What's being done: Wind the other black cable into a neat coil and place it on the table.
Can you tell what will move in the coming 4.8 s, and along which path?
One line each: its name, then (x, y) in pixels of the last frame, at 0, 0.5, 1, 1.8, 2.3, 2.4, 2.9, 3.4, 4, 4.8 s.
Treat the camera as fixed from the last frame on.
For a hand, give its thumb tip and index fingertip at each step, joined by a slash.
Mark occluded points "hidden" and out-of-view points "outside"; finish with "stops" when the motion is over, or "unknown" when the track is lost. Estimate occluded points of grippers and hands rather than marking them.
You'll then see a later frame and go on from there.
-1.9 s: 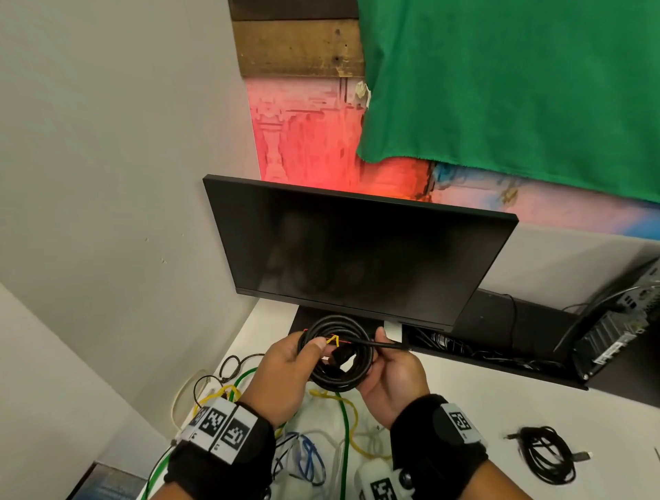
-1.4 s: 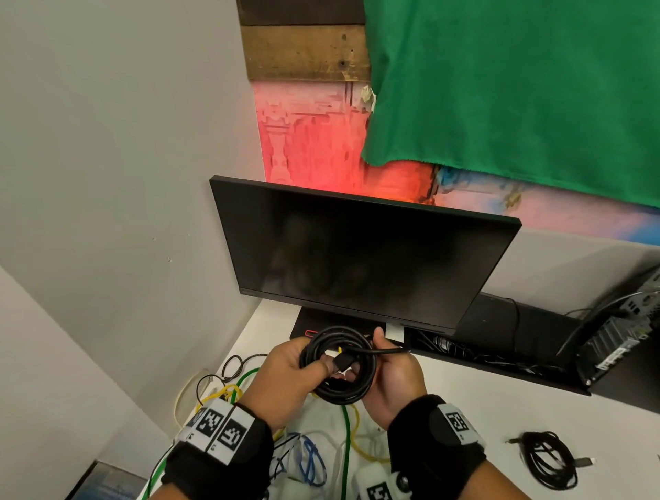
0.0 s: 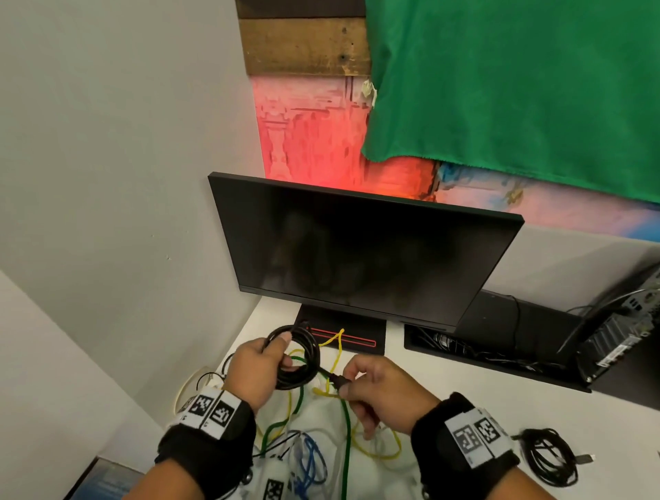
thick black cable: (293, 358) (327, 371) (309, 377) (350, 440) (348, 408) (342, 402) (348, 405) (352, 391) (367, 382) (357, 394)
left hand: (284, 332)/(287, 355) (319, 348)/(312, 371) (297, 358)/(309, 352) (360, 413)/(347, 411) (352, 378)/(331, 375) (345, 374)/(327, 373) (347, 371)/(342, 391) (348, 372)/(350, 354) (360, 328)/(373, 355) (350, 336)/(341, 382)
right hand: (341, 391)/(347, 392) (335, 395)/(343, 374) (351, 377)/(332, 363) (353, 365)/(343, 346) (351, 384)/(342, 381) (340, 408)/(335, 398) (336, 414)/(354, 394) (363, 366)/(358, 353) (377, 323)/(378, 345) (358, 338)/(348, 367)

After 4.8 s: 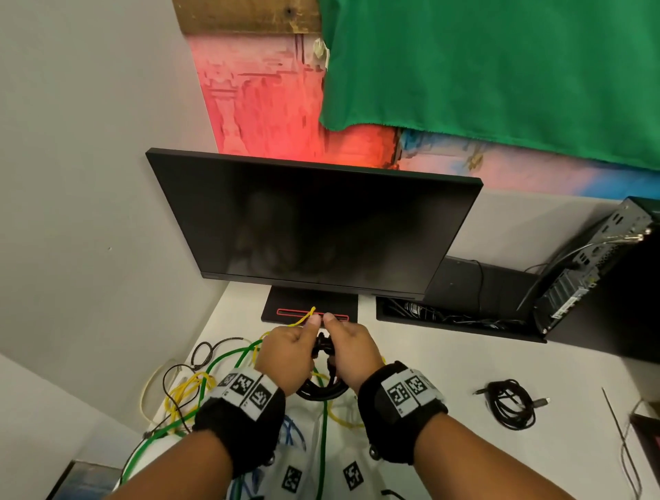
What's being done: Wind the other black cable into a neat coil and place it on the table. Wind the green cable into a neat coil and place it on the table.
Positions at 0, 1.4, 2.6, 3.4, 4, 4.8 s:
thick black cable: (323, 371) (463, 352) stops
green cable: (325, 423) (325, 423) (325, 423) (273, 394) (269, 369) (317, 308)
yellow cable: (335, 412) (335, 412) (279, 370) (295, 395) stops
left hand: (317, 313)/(311, 360) (324, 407)/(316, 387) (279, 387)/(279, 343) (306, 458)/(295, 422) (265, 352)/(245, 340) (265, 315)/(283, 324)
right hand: (326, 315)/(319, 343) (462, 348)/(466, 371) (294, 364)/(304, 382) (306, 365)/(309, 368) (313, 351)/(318, 368) (347, 340)/(347, 353)

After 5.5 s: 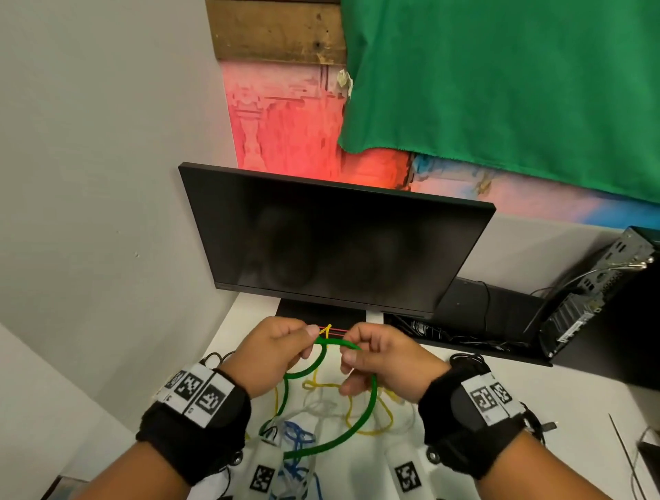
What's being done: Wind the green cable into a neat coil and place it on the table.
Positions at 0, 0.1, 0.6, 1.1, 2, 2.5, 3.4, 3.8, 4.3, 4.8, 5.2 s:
green cable: (345, 356) (336, 351) (335, 358) (343, 365) (332, 365) (321, 328) (302, 340) (316, 356) (293, 324) (315, 318) (290, 297)
left hand: (316, 329)/(304, 360) (320, 321)/(307, 354) (325, 327)/(324, 356) (323, 370)/(312, 380) (317, 360)/(314, 352) (286, 291)/(301, 319) (310, 321)/(310, 334) (305, 302)/(318, 351) (264, 283)/(269, 312) (300, 297)/(287, 342) (260, 274)/(248, 312)
right hand: (338, 353)/(341, 355) (343, 344)/(339, 347) (349, 336)/(344, 341) (352, 347)/(350, 342) (347, 350)/(341, 354) (348, 360)/(349, 348) (307, 379)/(310, 389) (330, 325)/(324, 342) (324, 372)/(333, 378) (390, 284)/(381, 292) (316, 376)/(324, 396)

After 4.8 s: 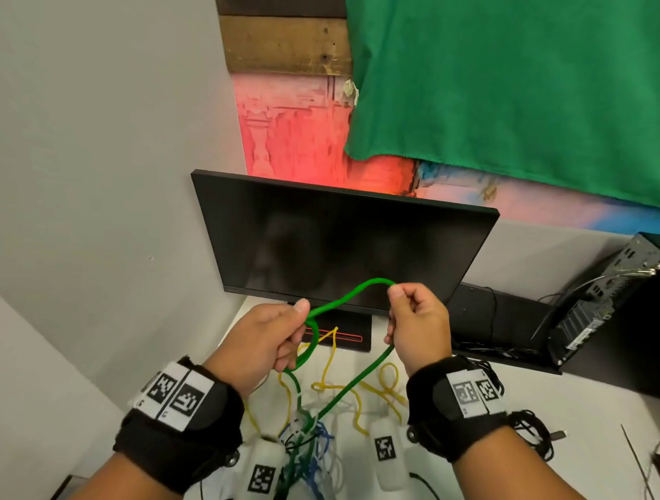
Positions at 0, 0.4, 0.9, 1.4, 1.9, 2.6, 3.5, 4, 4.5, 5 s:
green cable: (320, 320) (296, 299) (312, 290) (300, 388) (279, 320) (322, 373) (296, 331) (317, 377) (313, 379) (318, 387)
left hand: (306, 298)/(292, 342) (267, 275)/(255, 312) (322, 327)/(304, 360) (287, 344)/(258, 367) (259, 276)/(269, 308) (334, 353)/(314, 382) (291, 316)/(299, 331) (329, 373)/(331, 380) (312, 356)/(313, 372) (316, 353)/(315, 373)
right hand: (394, 287)/(385, 295) (320, 377)/(328, 397) (295, 406)/(308, 379) (400, 356)/(419, 378) (353, 344)/(366, 342) (320, 378)/(326, 373) (332, 404)/(339, 412) (321, 366)/(320, 387) (367, 382)/(365, 388) (347, 353)/(349, 358)

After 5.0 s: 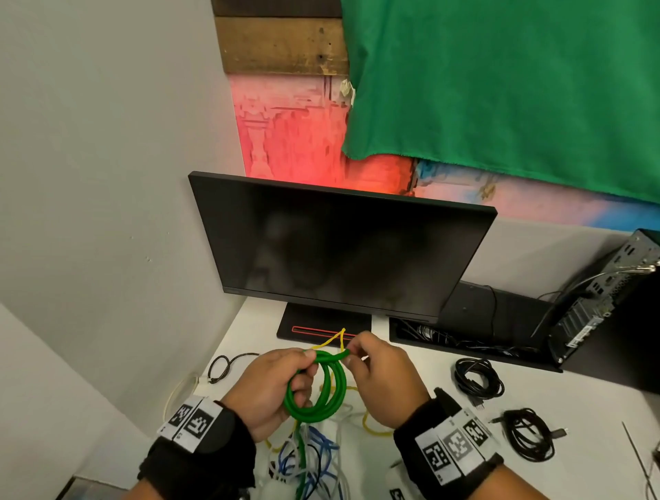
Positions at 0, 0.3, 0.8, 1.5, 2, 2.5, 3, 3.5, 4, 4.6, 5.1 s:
green cable: (317, 388) (333, 384) (331, 364) (335, 355) (317, 366) (343, 378) (371, 414) (384, 419) (434, 443) (484, 433) (485, 433)
left hand: (314, 353)/(313, 373) (331, 348)/(332, 373) (322, 332)/(327, 358) (321, 337)/(314, 355) (301, 333)/(310, 358) (331, 364)/(332, 366) (363, 407)/(345, 406) (366, 399)/(366, 394) (374, 430)/(367, 419) (349, 434)/(346, 424) (332, 422)/(329, 415)
right hand: (346, 353)/(347, 358) (353, 340)/(348, 346) (348, 333)/(352, 328) (301, 390)/(308, 367) (356, 371)/(347, 374) (355, 348)/(347, 365) (368, 349)/(367, 386) (373, 393)/(368, 400) (435, 442)/(436, 446) (483, 437)/(497, 444) (499, 446)/(512, 433)

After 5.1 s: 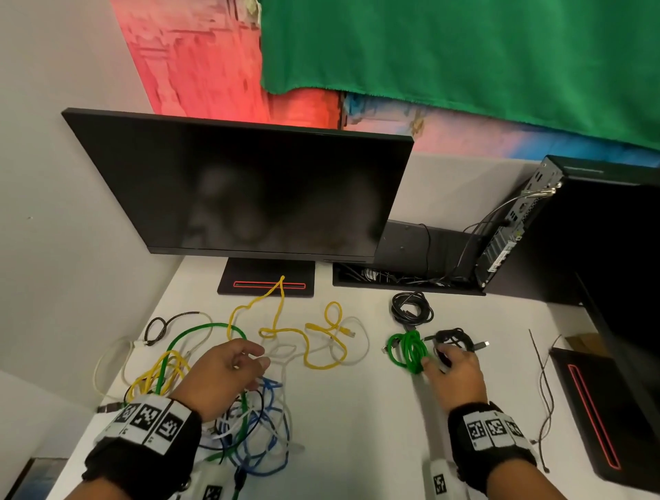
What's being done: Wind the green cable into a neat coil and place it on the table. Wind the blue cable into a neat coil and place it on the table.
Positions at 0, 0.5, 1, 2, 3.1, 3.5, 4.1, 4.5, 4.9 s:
green cable: (407, 350) (399, 337) (387, 342) hidden (359, 350) (359, 350) (359, 350) (359, 350) hidden
blue cable: (258, 431) (258, 431) (258, 431) (258, 431) (258, 431) (215, 367) (195, 270) (201, 306) (198, 272)
white cable: (287, 354) (287, 354) (287, 354) (163, 278) (173, 304) (155, 303) stops
second green cable: (203, 327) (203, 327) (203, 327) (218, 336) (186, 367) (163, 375) (164, 381) stops
left hand: (265, 360)/(263, 355) (261, 358)/(261, 353) (241, 338)/(246, 338) (224, 346)/(220, 338) (184, 371)/(166, 329) (149, 334)/(146, 308) (166, 298)/(188, 316) (165, 367)/(177, 351) (275, 339)/(265, 291)
right hand: (425, 361)/(437, 349) (391, 352)/(389, 333) (377, 351)/(394, 322) (177, 239)/(173, 259) (252, 262)/(269, 257) (235, 387)/(231, 372) (242, 176)/(235, 164) (281, 185)/(273, 182) (183, 155)/(161, 147)

